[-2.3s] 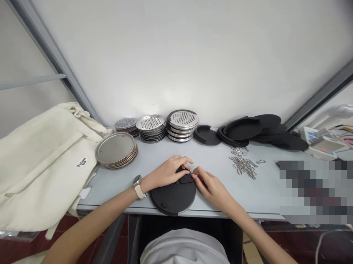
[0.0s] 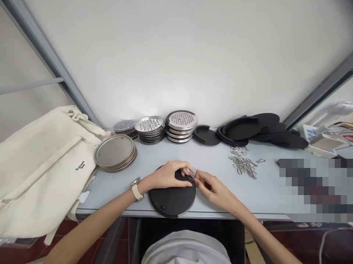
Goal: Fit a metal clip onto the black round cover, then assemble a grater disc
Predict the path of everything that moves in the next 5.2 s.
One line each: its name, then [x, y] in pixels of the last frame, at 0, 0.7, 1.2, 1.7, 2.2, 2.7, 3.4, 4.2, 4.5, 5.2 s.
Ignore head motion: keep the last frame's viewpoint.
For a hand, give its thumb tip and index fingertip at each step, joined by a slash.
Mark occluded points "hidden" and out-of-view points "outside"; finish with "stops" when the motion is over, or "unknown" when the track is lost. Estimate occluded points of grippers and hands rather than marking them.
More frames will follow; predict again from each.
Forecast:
left hand: [192, 186]/[195, 175] [191, 186]/[196, 175] [191, 185]/[194, 173] [192, 185]/[191, 171] [192, 186]/[193, 173] [192, 186]/[195, 172] [192, 186]/[196, 177] [190, 176]/[193, 175] [188, 173]/[191, 174] [194, 187]/[192, 174]
right hand: [195, 179]/[202, 188] [195, 180]/[202, 189] [193, 176]/[195, 184] [192, 174]/[190, 178] [193, 178]/[194, 185] [194, 179]/[194, 186] [196, 183]/[197, 190] [196, 182]/[193, 181] [195, 180]/[197, 187] [195, 177]/[194, 184]

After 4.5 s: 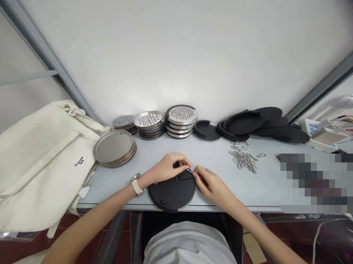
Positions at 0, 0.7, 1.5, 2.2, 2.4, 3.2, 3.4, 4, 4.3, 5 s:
left hand: [188, 167]/[191, 168] [193, 181]/[191, 169] [194, 182]/[194, 171] [193, 181]/[194, 171] stops

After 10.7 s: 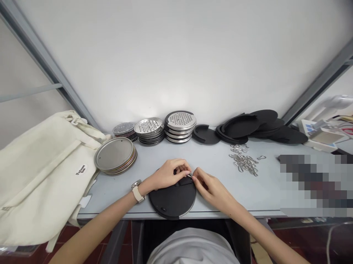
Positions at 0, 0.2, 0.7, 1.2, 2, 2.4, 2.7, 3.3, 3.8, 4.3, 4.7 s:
left hand: [190, 173]/[190, 175] [190, 171]/[190, 175] [193, 181]/[192, 173] [193, 183]/[194, 176] [193, 185]/[194, 176] [192, 185]/[193, 175] [193, 186]/[194, 174] [193, 185]/[196, 176] [193, 184]/[196, 175] [191, 183]/[193, 173] [190, 182]/[192, 174]
right hand: [194, 178]/[196, 184] [194, 177]/[197, 185] [194, 175]/[197, 185] [193, 176]/[198, 185] [195, 177]/[199, 187] [194, 177]/[199, 187] [194, 177]/[198, 186] [196, 180]/[202, 190] [194, 178]/[203, 187] [193, 175]/[198, 185] [195, 181]/[197, 185]

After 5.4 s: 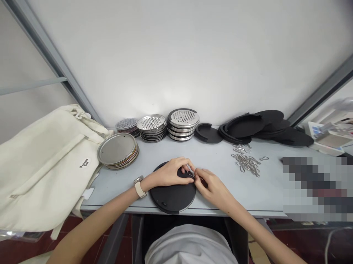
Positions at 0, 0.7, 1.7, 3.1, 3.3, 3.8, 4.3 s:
right hand: [196, 178]/[199, 185] [194, 176]/[194, 182] [194, 176]/[195, 184] [194, 174]/[193, 183] [194, 173]/[192, 181] [195, 175]/[193, 183] [194, 177]/[195, 186]

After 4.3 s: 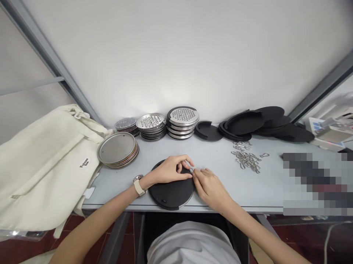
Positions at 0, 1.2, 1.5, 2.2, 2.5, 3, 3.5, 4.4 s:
left hand: [191, 177]/[194, 167] [191, 178]/[192, 163] [193, 180]/[193, 162] [190, 177]/[193, 162] [190, 177]/[193, 161] [189, 176]/[191, 158] [190, 175]/[195, 160] [191, 172]/[194, 162]

